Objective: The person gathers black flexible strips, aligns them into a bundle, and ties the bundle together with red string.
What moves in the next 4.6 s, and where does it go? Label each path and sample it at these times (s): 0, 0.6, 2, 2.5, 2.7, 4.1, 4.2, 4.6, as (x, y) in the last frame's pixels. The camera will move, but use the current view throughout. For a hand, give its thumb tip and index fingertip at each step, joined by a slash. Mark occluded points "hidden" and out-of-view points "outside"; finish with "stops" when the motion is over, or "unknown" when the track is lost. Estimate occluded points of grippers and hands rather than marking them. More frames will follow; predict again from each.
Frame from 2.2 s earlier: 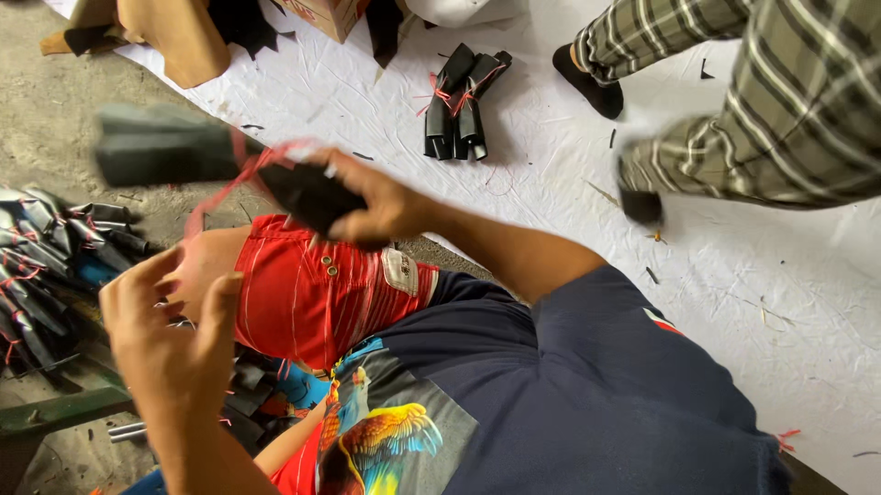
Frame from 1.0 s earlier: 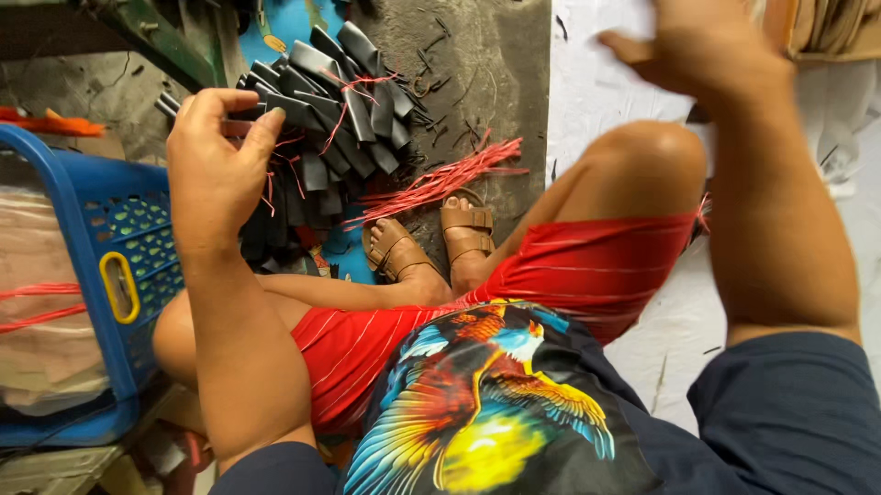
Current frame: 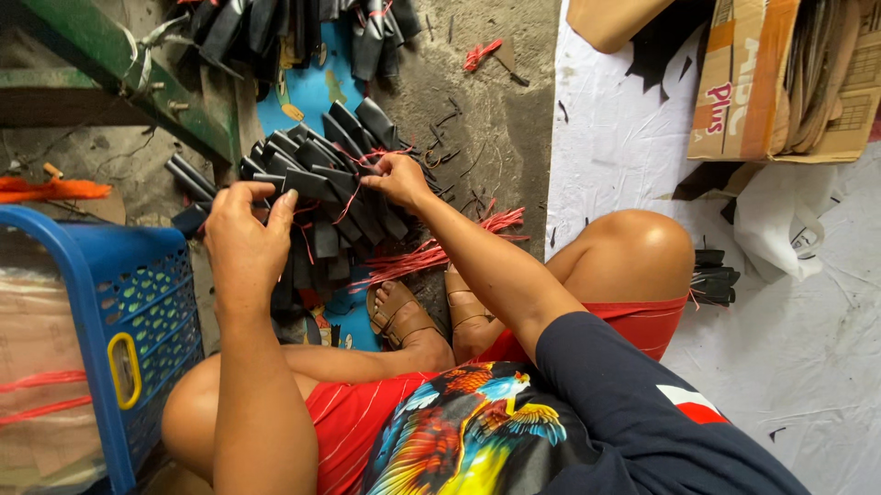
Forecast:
bundle of folded black strips: (306, 184) (264, 169) (311, 181) (259, 179) (242, 161) (178, 223) (171, 247) (105, 255)
left hand: (292, 194)/(270, 192) (290, 177)/(278, 180) (334, 195)/(318, 175) (272, 180)/(279, 188) (252, 165)/(265, 172) (156, 211)/(181, 194) (137, 233)/(165, 187) (104, 223)/(119, 214)
right hand: (363, 181)/(375, 173) (377, 57)/(392, 62) (353, 202)/(347, 191) (314, 194)/(319, 192) (304, 77)/(303, 51) (246, 234)/(225, 208) (232, 256)/(205, 226) (194, 262)/(144, 248)

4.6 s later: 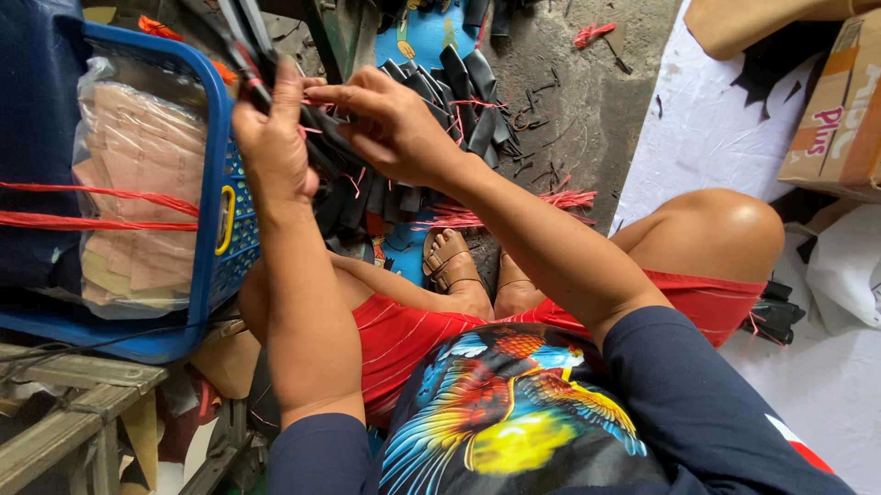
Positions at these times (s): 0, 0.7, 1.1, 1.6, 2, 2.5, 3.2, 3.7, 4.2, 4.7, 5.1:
bundle of folded black strips: (282, 89) (179, 93) (201, 84) (254, 105) (366, 123) (376, 107) (398, 107) (404, 101) (411, 95) (427, 98) (391, 85)
left hand: (287, 64)/(290, 68) (190, 63)/(167, 63) (212, 66)/(193, 67) (245, 73)/(253, 85) (374, 98)/(390, 126) (377, 99)/(381, 96) (419, 116)/(413, 95) (429, 123)/(408, 91) (428, 119)/(408, 84) (436, 117)/(446, 90) (395, 86)/(394, 79)
right hand: (337, 126)/(310, 95) (346, 181)/(343, 177) (343, 198)/(334, 190) (430, 133)/(407, 92) (476, 138)/(455, 141) (431, 184)/(423, 176) (438, 179)/(428, 128) (444, 178)/(436, 115) (426, 198)/(446, 105) (455, 153)/(453, 87) (472, 143)/(475, 139)

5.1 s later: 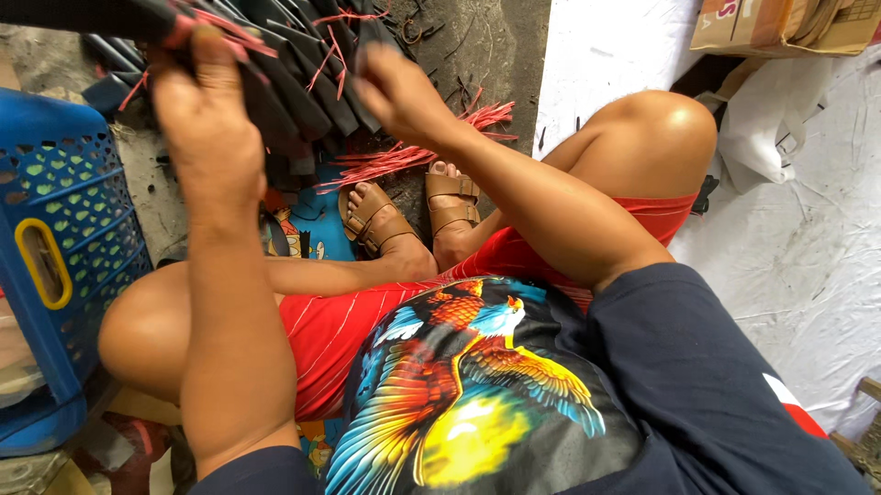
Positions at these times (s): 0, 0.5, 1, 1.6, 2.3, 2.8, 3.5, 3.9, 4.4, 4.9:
bundle of folded black strips: (200, 34) (196, 37) (198, 33) (317, 79) (332, 78) (322, 86) (297, 97) (504, 243) (476, 210) (512, 246)
red string: hidden (427, 142) (424, 145) (308, 140) (329, 95) (304, 94) (308, 96) (418, 279) (428, 224) (505, 244)
left hand: (204, 38)/(203, 22) (206, 42)/(158, 5) (205, 52)/(187, 4) (346, 111)/(336, 102) (293, 87)/(349, 102) (279, 80)/(297, 75) (238, 78)/(253, 74) (440, 288)/(440, 285) (445, 204)/(435, 201) (491, 204)/(472, 204)
right hand: (356, 84)/(359, 78) (403, 145)/(402, 144) (421, 160)/(416, 150) (406, 137)/(410, 138) (343, 123)/(355, 120) (341, 117)/(348, 113) (378, 111)/(374, 127) (486, 175)/(478, 179) (457, 252)/(486, 241) (523, 309)/(519, 298)

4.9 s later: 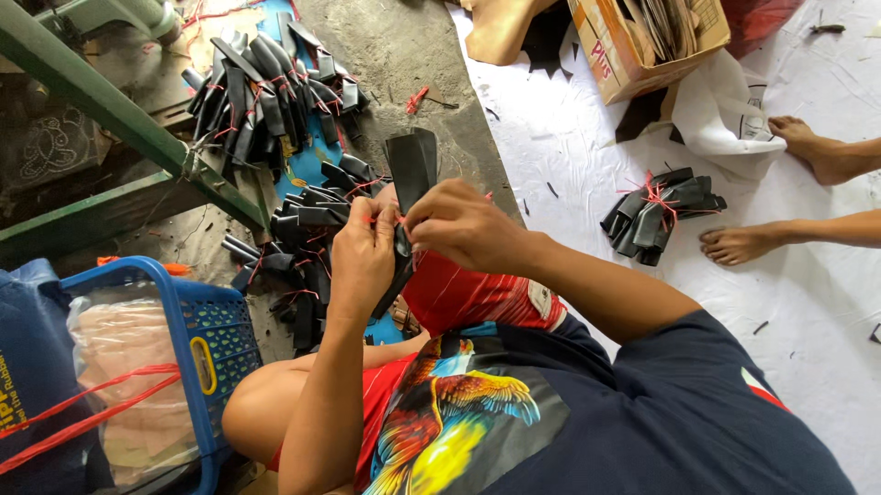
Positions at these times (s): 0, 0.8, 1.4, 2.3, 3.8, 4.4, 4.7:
bundle of folded black strips: (405, 223) (400, 226) (399, 225) (401, 216) (422, 221) stops
left hand: (388, 207)/(389, 217) (394, 217)/(391, 213) (397, 215)/(387, 217) (384, 215)/(381, 226) (404, 244)/(410, 247) (402, 228)/(407, 239) (407, 231)/(408, 242)
right hand: (411, 247)/(412, 246) (404, 209)/(413, 213) (416, 229)/(433, 224) (412, 203)/(411, 206) (414, 241)/(409, 244) (430, 233)/(421, 227) (430, 229)/(433, 228)

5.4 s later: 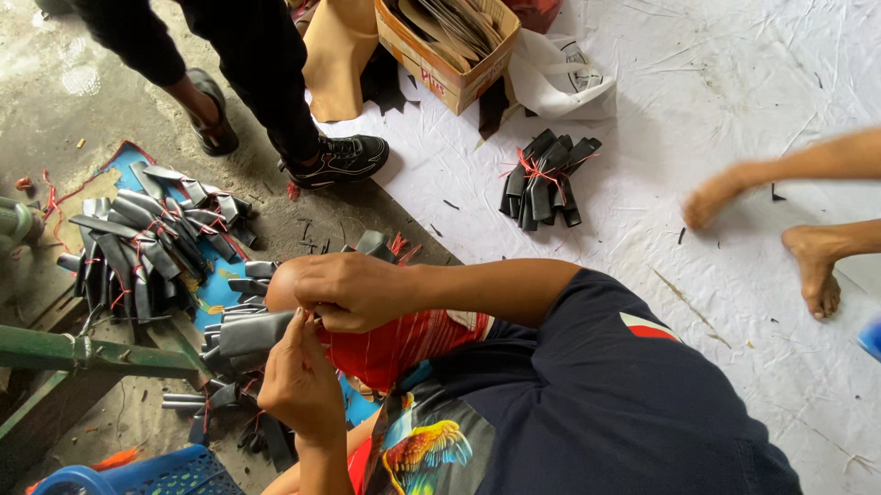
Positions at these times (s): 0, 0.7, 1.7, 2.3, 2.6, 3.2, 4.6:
bundle of folded black strips: (306, 313) (302, 312) (327, 319) (560, 140) (561, 168) hidden (572, 154)
red string: (314, 318) (298, 314) (312, 326) (555, 137) (557, 168) hidden hidden
left hand: (308, 323)/(301, 312) (306, 320)/(319, 330) (326, 339)/(290, 326) (265, 322)/(230, 320) (265, 350)/(238, 347) (193, 345)/(171, 346) (187, 312)/(167, 317)
right hand: (322, 307)/(317, 307) (317, 324)/(313, 320) (364, 325)/(328, 297) (543, 167)/(563, 153) (544, 197)/(573, 175) (351, 145)/(348, 129) (199, 286)/(200, 281)

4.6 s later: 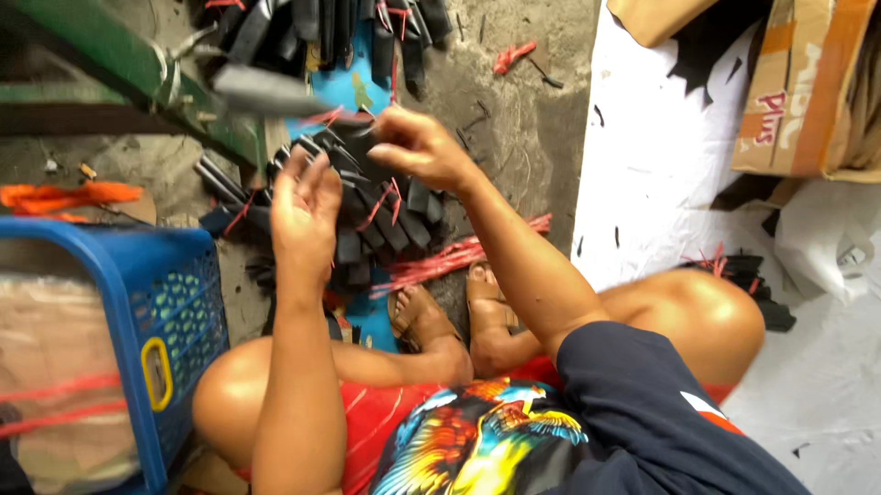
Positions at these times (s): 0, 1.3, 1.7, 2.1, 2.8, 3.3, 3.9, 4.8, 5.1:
bunch of folded black strips: (310, 107) (272, 210) (166, 248) (53, 307) (80, 298) (188, 265) (325, 277) (255, 202) (263, 183)
left hand: (337, 180)/(304, 152) (298, 220)/(295, 200) (167, 254)/(172, 216) (37, 305)/(32, 268) (62, 287)/(56, 258) (172, 255)/(199, 229) (311, 258)/(328, 236) (236, 192)/(256, 179) (245, 178)/(263, 163)
right hand: (368, 153)/(372, 142) (369, 209)/(367, 189) (216, 261)/(208, 236) (278, 238)/(297, 222) (301, 284)/(291, 281) (355, 285)/(300, 266) (366, 264)/(351, 231) (313, 78)/(314, 49) (290, 35)/(290, 21)

